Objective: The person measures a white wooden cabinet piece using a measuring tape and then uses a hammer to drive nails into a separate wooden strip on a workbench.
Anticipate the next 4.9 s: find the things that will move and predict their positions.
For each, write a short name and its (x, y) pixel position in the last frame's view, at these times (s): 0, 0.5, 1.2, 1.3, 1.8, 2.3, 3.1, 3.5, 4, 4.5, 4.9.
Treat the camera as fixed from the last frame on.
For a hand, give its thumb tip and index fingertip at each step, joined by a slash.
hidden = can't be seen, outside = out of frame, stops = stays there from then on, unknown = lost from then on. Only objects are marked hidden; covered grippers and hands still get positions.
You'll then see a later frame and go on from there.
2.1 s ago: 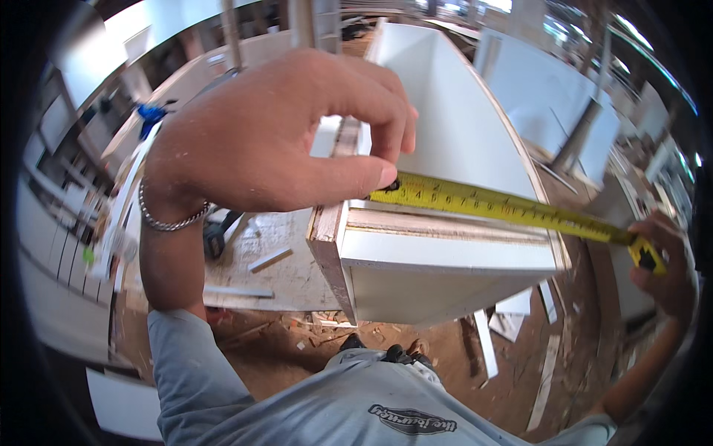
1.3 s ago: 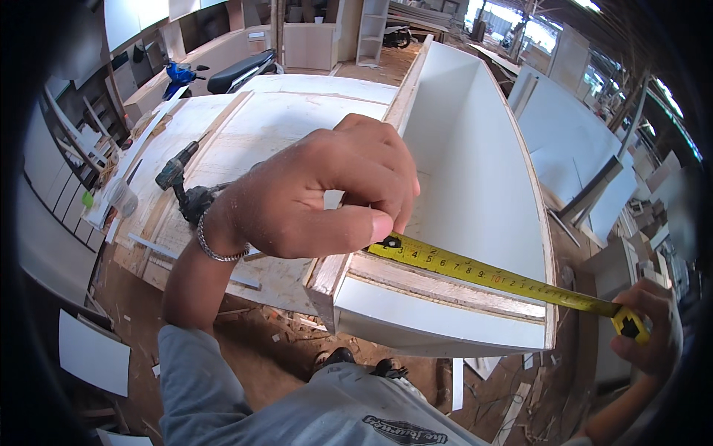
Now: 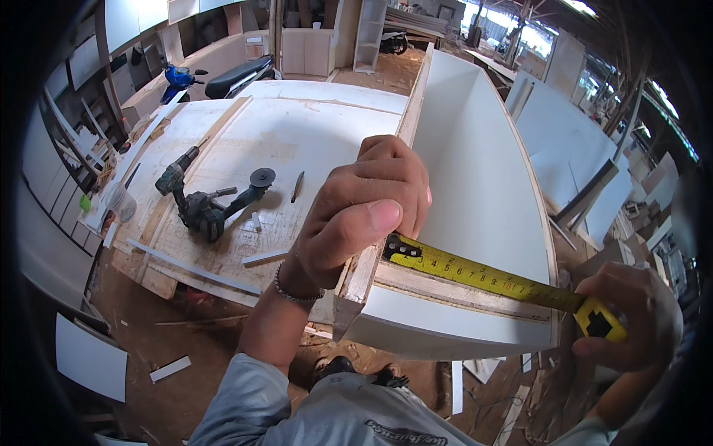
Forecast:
yellow tape measure: (599, 321) (590, 330) (566, 345) (564, 344) (566, 357) (619, 321) (304, 381) (256, 298) stops
long white wooden strip: (192, 269) (192, 269) (192, 269) (192, 269) (192, 269) (192, 269) (171, 279) (160, 317) (151, 273) (225, 371) (385, 415)
left hand: (384, 227)/(387, 231) (381, 220)/(375, 242) (358, 241)/(368, 239) (354, 241)/(365, 240) (353, 230)/(364, 255) (199, 242)/(282, 163) (211, 283)/(212, 286) (173, 334)/(187, 331) (184, 344)/(191, 335) (265, 433)/(276, 412) outside
right hand: (572, 353)/(592, 295) (563, 351)/(581, 306) (540, 378)/(560, 313) (536, 377)/(560, 311) (556, 388)/(571, 324) (608, 332)/(619, 288) (296, 388)/(305, 369) (256, 304)/(258, 282) (175, 324)/(174, 312) (256, 427)/(243, 409) outside/(400, 430)

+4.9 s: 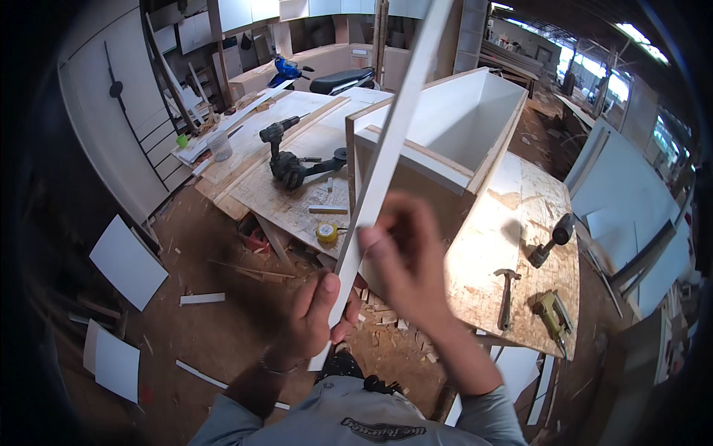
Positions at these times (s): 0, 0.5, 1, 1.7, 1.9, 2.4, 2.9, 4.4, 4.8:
long white wooden strip: (377, 184) (416, 126) (451, 101) (439, 101) (433, 102) (463, 80) (461, 81) (423, 98) (424, 99)
left hand: (328, 277)/(356, 282) (418, 130)/(404, 159) (407, 148)/(400, 128) (379, 115)/(381, 99) (393, 128)/(393, 114) (399, 125)/(401, 106) (397, 130)/(397, 111) (376, 120)/(367, 110) (381, 122)/(370, 110)
right hand: (370, 230)/(382, 206) (461, 105)/(445, 81) (473, 97)/(471, 93) (471, 96)/(466, 90) (468, 92)/(466, 88) (463, 88)/(461, 81) (463, 92)/(459, 89) (470, 92)/(462, 86) (470, 91)/(461, 86)

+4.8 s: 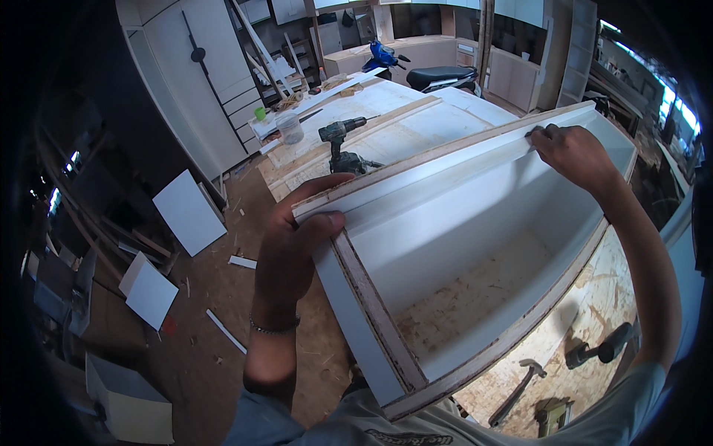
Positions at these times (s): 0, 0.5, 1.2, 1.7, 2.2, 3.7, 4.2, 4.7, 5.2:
long white wooden strip: (446, 169) (443, 169) (466, 158) (477, 160) (485, 158) (520, 139) (518, 141) (521, 140) (512, 145)
left hand: (338, 219)/(348, 180) (336, 217)/(348, 176) (422, 187)/(440, 144) (438, 197)/(453, 169) (430, 195)/(450, 166) (434, 200)/(457, 169) (431, 201)/(453, 169) (434, 204)/(458, 173) (440, 197)/(455, 167)
right hand: (549, 146)/(538, 134) (547, 146)/(539, 137) (549, 148)/(538, 136) (544, 149)/(543, 136) (545, 150)/(535, 136) (549, 151)/(556, 134) (552, 151)/(557, 131) (563, 150)/(557, 130) (559, 145)/(562, 123)

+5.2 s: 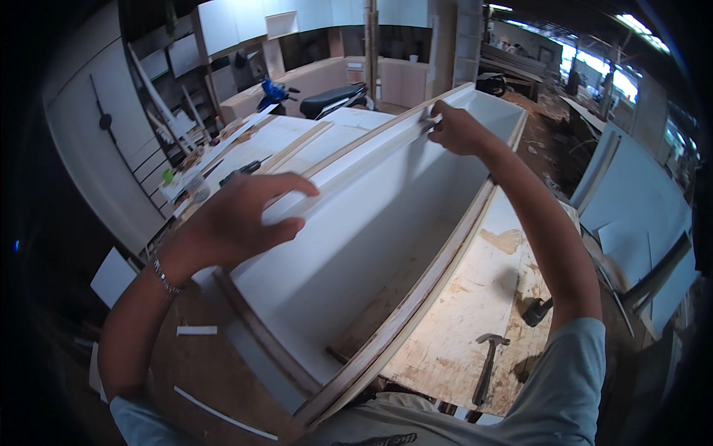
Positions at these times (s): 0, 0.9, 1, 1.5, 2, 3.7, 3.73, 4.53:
long white wooden strip: (373, 153) (474, 125) (501, 106) (562, 104) (548, 100) (148, 366) (149, 370) (155, 396)
white wooden cabinet box: (384, 229) (384, 229) (384, 229) (364, 246) (351, 236) outside outside outside
left hand: (299, 225)/(308, 194) (195, 354)/(192, 278) (241, 433)/(242, 342) (187, 328)/(202, 305) (169, 277)/(194, 256) unknown
right hand: (432, 135)/(432, 114) (506, 98)/(503, 84) (504, 100)/(504, 90) (547, 99)/(550, 100) (521, 101)/(514, 102) (166, 401)/(169, 403) (168, 404)/(171, 406) (179, 425)/(183, 422)

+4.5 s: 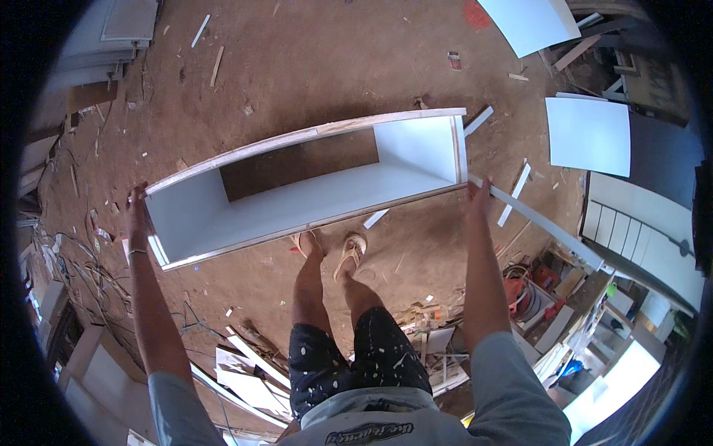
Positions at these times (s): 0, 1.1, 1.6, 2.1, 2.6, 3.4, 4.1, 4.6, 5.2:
long white wooden strip: (546, 224) (299, 175) (279, 159) (307, 149) (314, 147) (299, 151) (290, 154) (304, 157) (308, 147)
left hand: (139, 186)/(147, 184) (209, 190)/(223, 191) (204, 178)/(215, 178) (187, 189)/(196, 187) (171, 191)/(181, 185) (179, 188)/(187, 184) (180, 190)/(189, 183) (175, 191)/(183, 194) (172, 191)/(182, 185)
right hand: (487, 177)/(482, 179) (375, 180)/(370, 173) (414, 134)/(406, 130) (414, 126)/(410, 124) (419, 124)/(408, 125) (423, 120)/(414, 123) (427, 120)/(418, 122) (409, 132)/(410, 128) (425, 126)/(413, 127)

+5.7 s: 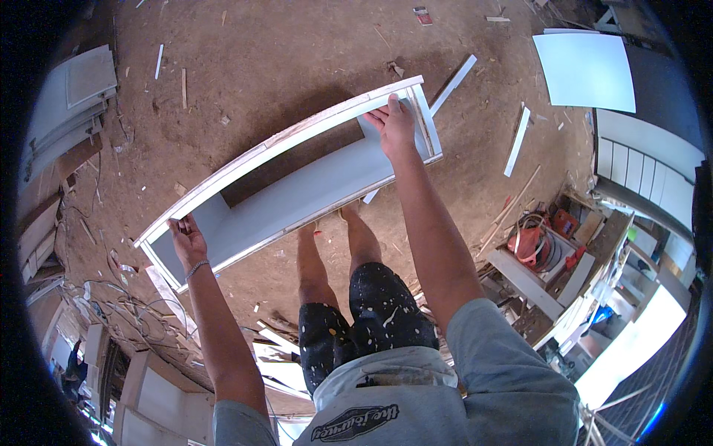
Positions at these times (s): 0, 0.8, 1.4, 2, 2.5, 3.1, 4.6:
long white wooden strip: (271, 151) (275, 150) (268, 154) (258, 161) (263, 157) (270, 151) (306, 126)
left hand: (167, 222)/(173, 215) (166, 222)/(173, 215) (170, 222)/(176, 216) (174, 219)/(181, 210) (169, 223)/(176, 224) (162, 225)/(169, 218) (316, 133)/(307, 110)
right hand: (395, 94)/(380, 97) (393, 88)/(377, 94) (397, 92)/(382, 95) (392, 98)/(387, 98) (384, 99)/(376, 99) (371, 91)/(375, 101) (360, 98)/(362, 103)

